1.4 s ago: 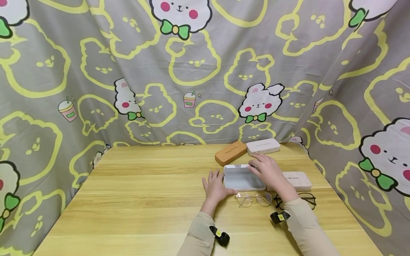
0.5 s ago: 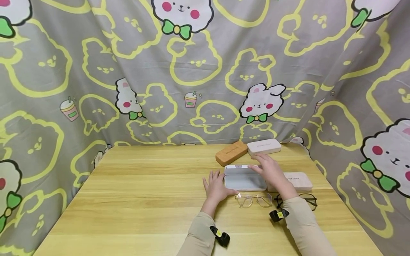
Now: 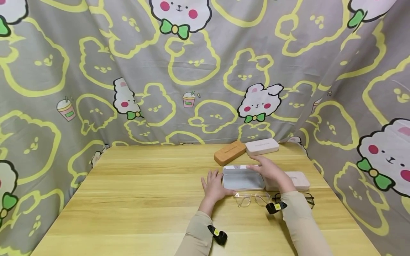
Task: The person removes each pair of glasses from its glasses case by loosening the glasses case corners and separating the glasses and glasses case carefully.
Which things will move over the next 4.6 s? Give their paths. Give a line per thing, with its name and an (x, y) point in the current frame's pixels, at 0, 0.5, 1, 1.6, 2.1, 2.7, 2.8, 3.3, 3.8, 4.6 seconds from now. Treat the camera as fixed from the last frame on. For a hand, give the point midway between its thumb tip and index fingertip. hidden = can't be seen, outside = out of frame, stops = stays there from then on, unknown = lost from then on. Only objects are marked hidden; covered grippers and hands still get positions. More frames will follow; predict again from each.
right hand: (249, 161) (248, 165) (248, 170) (248, 172) (247, 174) (248, 178) (248, 179) (248, 182) stops

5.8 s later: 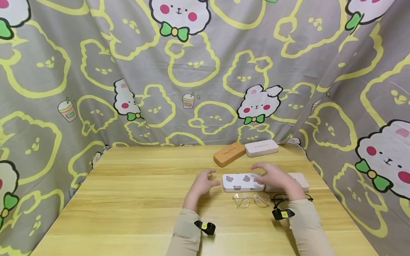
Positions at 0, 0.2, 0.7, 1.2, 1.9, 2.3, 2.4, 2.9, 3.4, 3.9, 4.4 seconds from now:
left hand: (219, 177) (218, 172) (221, 158) (235, 147) (246, 139) (250, 140) (250, 142) (254, 146) (255, 150) (254, 152) (254, 156)
right hand: (254, 175) (255, 172) (264, 161) (272, 149) (270, 141) (272, 143) (272, 144) (271, 145) (269, 148) (272, 149) (273, 153)

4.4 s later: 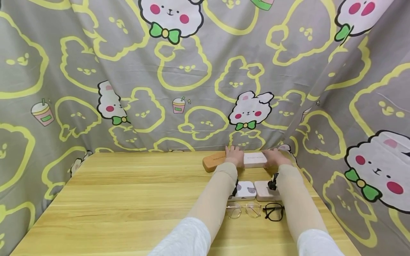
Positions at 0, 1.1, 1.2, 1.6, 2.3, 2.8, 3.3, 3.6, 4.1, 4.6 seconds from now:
plain white glasses case with lettering: (254, 159) (255, 155) (254, 155) (253, 153) (249, 152) (244, 151) (236, 156) (231, 159) (220, 166) (210, 171)
left hand: (245, 163) (246, 156) (246, 155) (244, 153) (239, 153) (233, 151) (224, 156) (219, 160) (208, 166) (198, 173)
right hand: (264, 159) (266, 155) (266, 155) (265, 153) (262, 152) (257, 152) (250, 155) (244, 160) (233, 166) (224, 171)

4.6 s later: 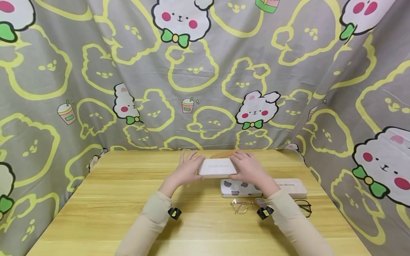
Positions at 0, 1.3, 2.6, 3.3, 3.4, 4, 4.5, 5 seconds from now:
plain white glasses case with lettering: (217, 168) (200, 179) (198, 186) stops
left hand: (205, 169) (188, 181) (186, 187) (187, 187) (187, 187) (183, 182) (183, 185) (186, 188)
right hand: (230, 168) (212, 180) (210, 188) (210, 187) (210, 187) (209, 184) (204, 185) (201, 187)

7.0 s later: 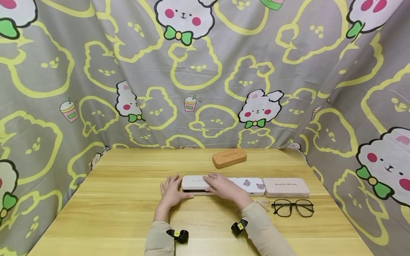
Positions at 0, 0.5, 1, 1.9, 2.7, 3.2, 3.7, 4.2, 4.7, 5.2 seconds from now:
right hand: (204, 184) (205, 182) (204, 180) (205, 178) (206, 175) (206, 174) (204, 174) (202, 183) stops

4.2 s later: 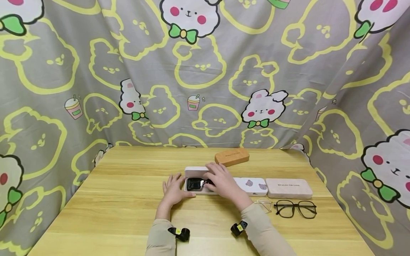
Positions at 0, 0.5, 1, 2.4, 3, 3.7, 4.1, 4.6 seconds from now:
black sunglasses: (203, 184) (202, 184) (202, 185) (203, 184) (203, 187) (206, 196) (207, 200) (208, 203)
right hand: (204, 182) (205, 184) (206, 184) (206, 184) (207, 185) (211, 196) (212, 200) (213, 202)

